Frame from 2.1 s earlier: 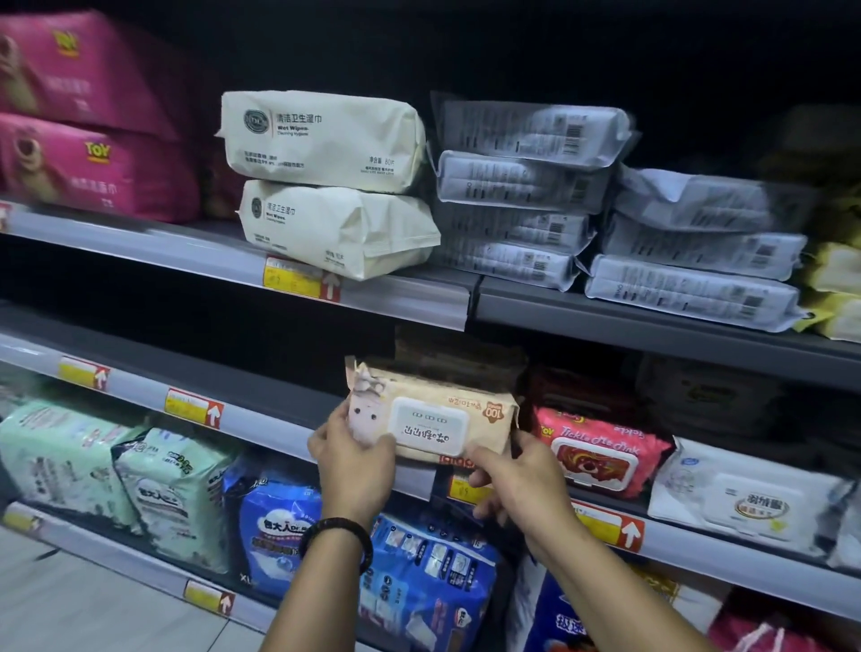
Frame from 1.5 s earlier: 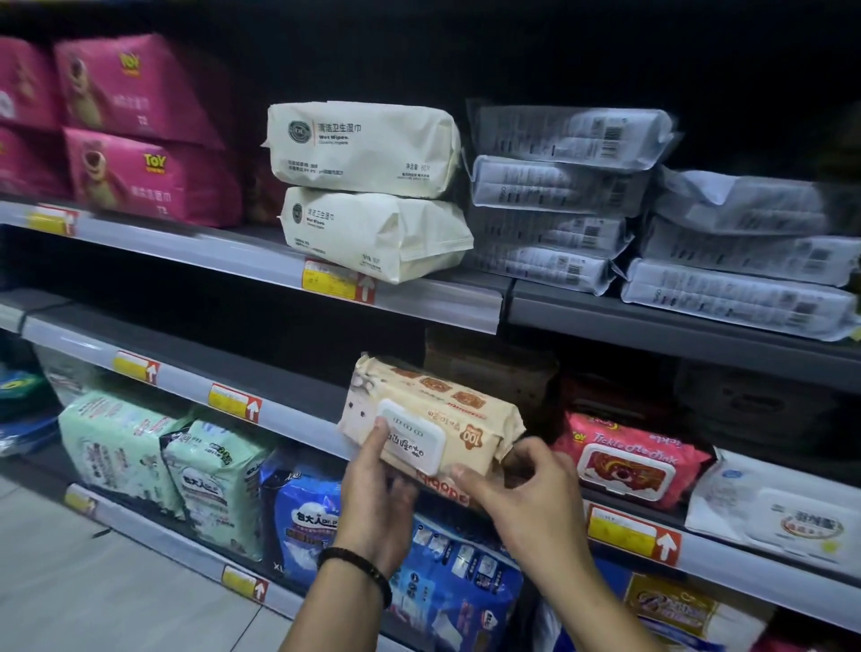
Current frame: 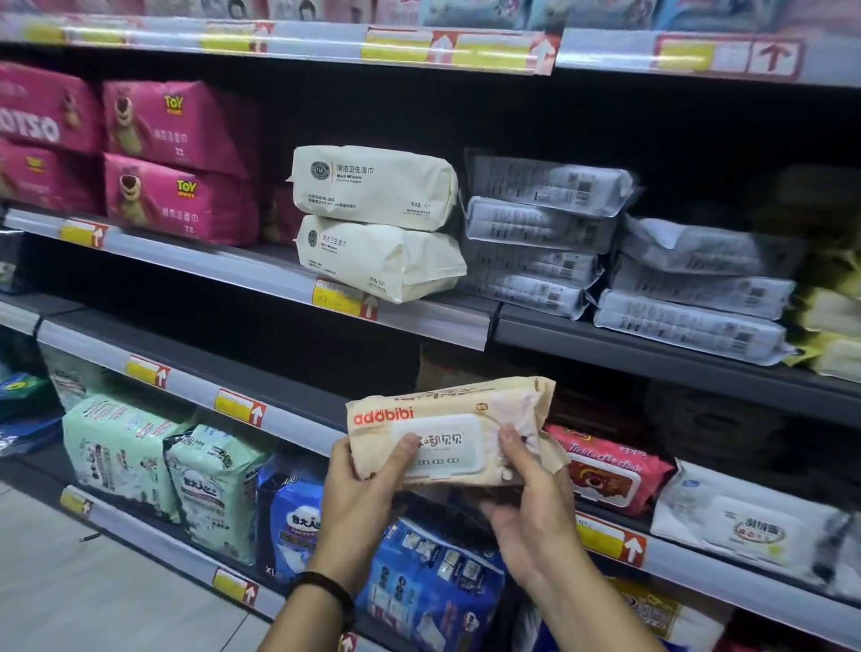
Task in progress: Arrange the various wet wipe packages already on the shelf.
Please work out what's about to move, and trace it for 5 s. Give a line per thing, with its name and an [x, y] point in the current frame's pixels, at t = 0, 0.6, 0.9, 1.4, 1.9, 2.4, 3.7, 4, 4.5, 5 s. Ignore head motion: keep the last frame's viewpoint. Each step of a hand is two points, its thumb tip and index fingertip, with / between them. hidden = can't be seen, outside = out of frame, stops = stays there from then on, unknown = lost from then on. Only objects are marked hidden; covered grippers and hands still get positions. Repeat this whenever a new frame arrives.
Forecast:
beige adobibi wet wipe pack: [451, 433] [452, 418] [455, 425] [466, 424] [458, 423] stops
left hand: [411, 440]/[388, 438] [397, 405]/[387, 381] [400, 434]/[385, 373] [413, 439]/[399, 380] [421, 436]/[381, 378] [372, 356]/[341, 315] [377, 247]/[300, 181] [374, 189]/[287, 159] [342, 171]/[292, 146] [418, 180]/[379, 145]
right hand: [491, 435]/[502, 424] [481, 451]/[497, 442] [481, 454]/[507, 422] [464, 471]/[511, 429] [468, 475]/[485, 438] [427, 333]/[448, 302] [384, 255]/[399, 234] [401, 257]/[428, 226] [365, 254]/[414, 188] [383, 255]/[400, 222]

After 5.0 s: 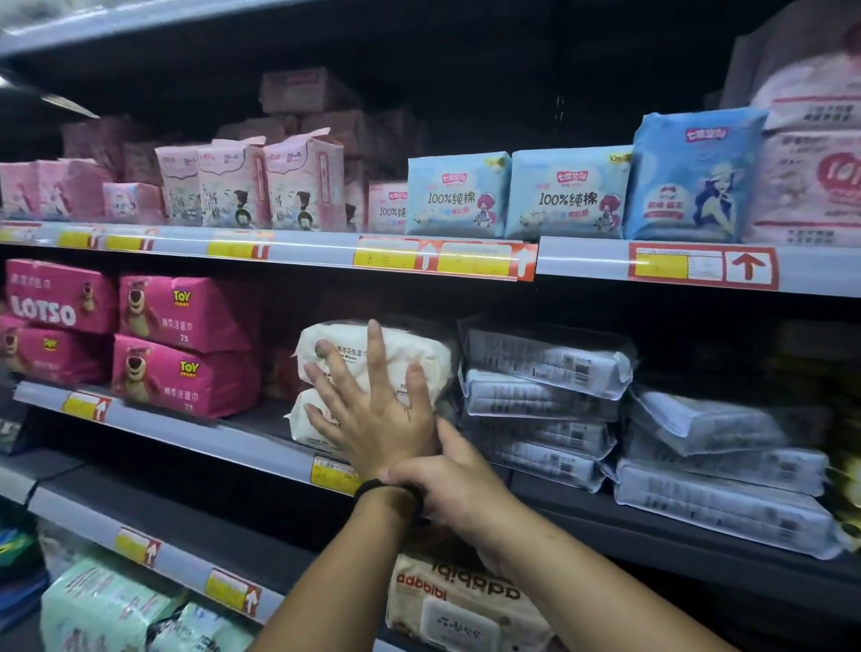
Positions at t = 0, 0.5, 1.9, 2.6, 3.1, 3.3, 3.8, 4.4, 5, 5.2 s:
stack of three gray wet wipe packs: [727, 468] [727, 468] [727, 468] [727, 468] [727, 468] [727, 468] [727, 468] [710, 462] [702, 456] [704, 453]
left hand: [413, 364]/[373, 329] [408, 377]/[366, 341] [576, 426]/[554, 359] [596, 426]/[594, 363] [578, 437]/[595, 374] [564, 437]/[592, 377] [570, 444]/[581, 373] [806, 606]/[746, 520] [792, 589]/[742, 499] [776, 559]/[746, 457]
right hand: [379, 477]/[397, 412] [444, 491]/[455, 434] [558, 489]/[612, 390] [567, 502]/[587, 465] [533, 469]/[571, 444] [535, 473]/[576, 444] [561, 494]/[582, 452] [817, 580]/[808, 515] [796, 547]/[791, 491] [808, 515]/[818, 455]

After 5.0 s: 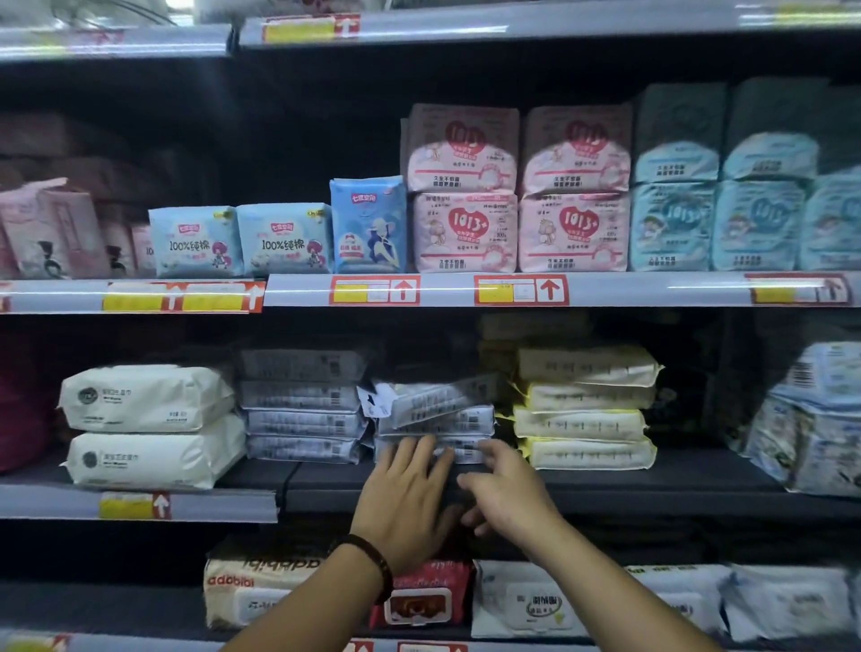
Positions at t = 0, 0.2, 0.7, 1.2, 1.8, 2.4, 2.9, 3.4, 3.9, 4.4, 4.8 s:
stack of three gray wet wipe packs: [433, 422] [433, 419] [428, 419] [428, 418] [418, 417] stops
stack of yellow wet wipe packs: [587, 409] [587, 409] [587, 409] [587, 409] [587, 409] [587, 409] [579, 408] [580, 409] [535, 406] stops
left hand: [457, 502]/[446, 448] [455, 484]/[442, 419] [441, 472]/[435, 409] [445, 465]/[440, 402] [440, 463]/[420, 406] [494, 484]/[478, 432] [557, 496]/[548, 442] [550, 500]/[552, 443] [555, 495]/[555, 419] [555, 495]/[549, 417] [560, 488]/[547, 411]
right hand: [460, 473]/[474, 436] [466, 450]/[483, 408] [458, 450]/[492, 395] [444, 452]/[481, 405] [431, 440]/[467, 391] [562, 430]/[562, 412] [607, 423]/[627, 422] [627, 422]/[629, 436] [564, 418]/[589, 418] [573, 442]/[581, 416] [581, 355]/[599, 371]

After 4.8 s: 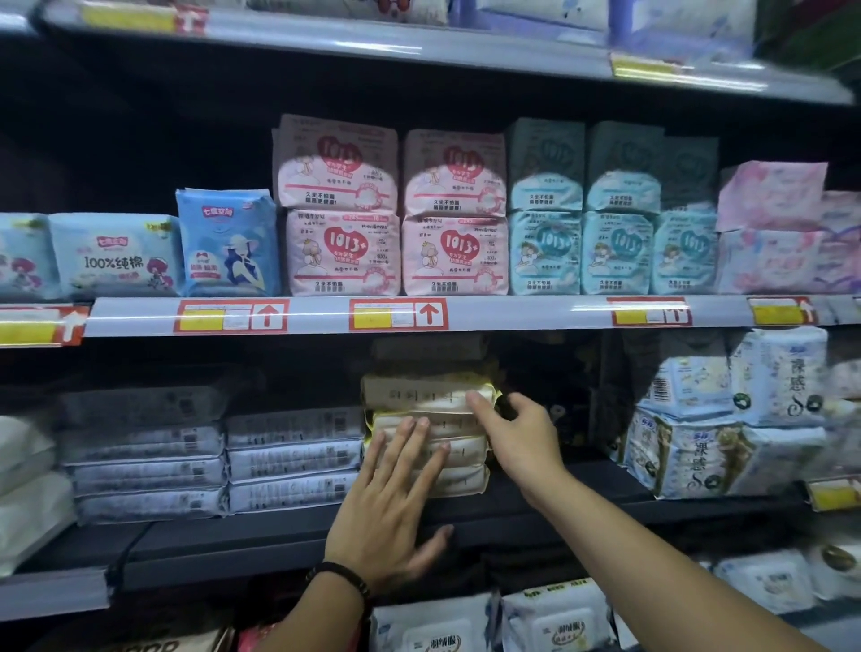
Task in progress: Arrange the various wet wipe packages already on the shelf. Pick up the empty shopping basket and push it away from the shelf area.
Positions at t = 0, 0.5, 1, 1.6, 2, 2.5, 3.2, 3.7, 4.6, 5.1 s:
left hand: [450, 521]/[438, 439] [452, 515]/[432, 439] [453, 516]/[442, 437] [445, 465]/[457, 405] outside outside outside outside outside outside
right hand: [463, 381]/[489, 394] [485, 395]/[486, 409] [486, 400]/[475, 413] [488, 382]/[462, 416] [436, 592]/[440, 570] outside outside outside outside outside

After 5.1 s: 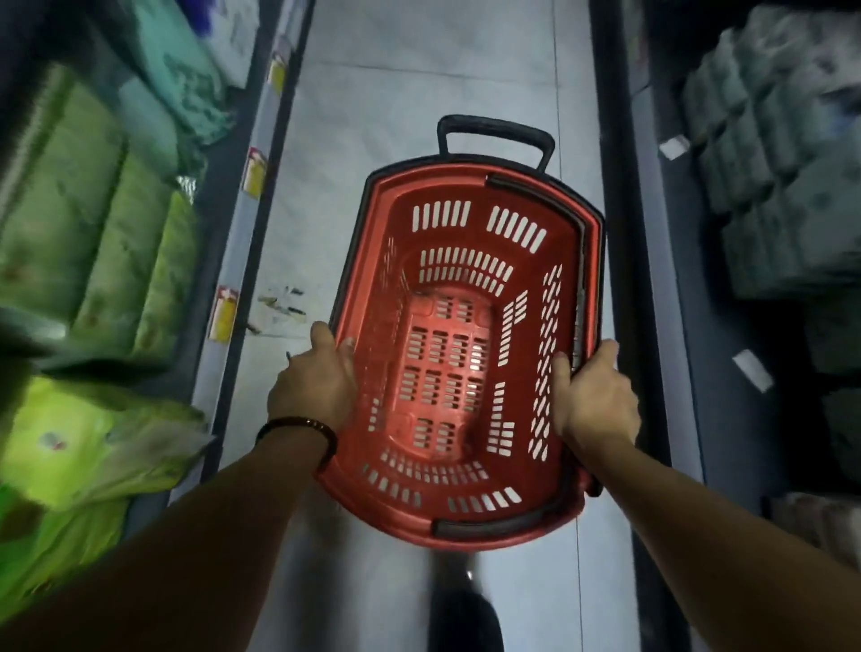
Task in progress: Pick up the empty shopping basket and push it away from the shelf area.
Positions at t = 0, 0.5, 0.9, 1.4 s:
red shopping basket: [464, 352] [491, 128] [506, 4] outside
left hand: [349, 336]/[331, 348] [408, 90]/[394, 109] outside outside
right hand: [559, 349]/[589, 355] [576, 102]/[603, 110] outside outside

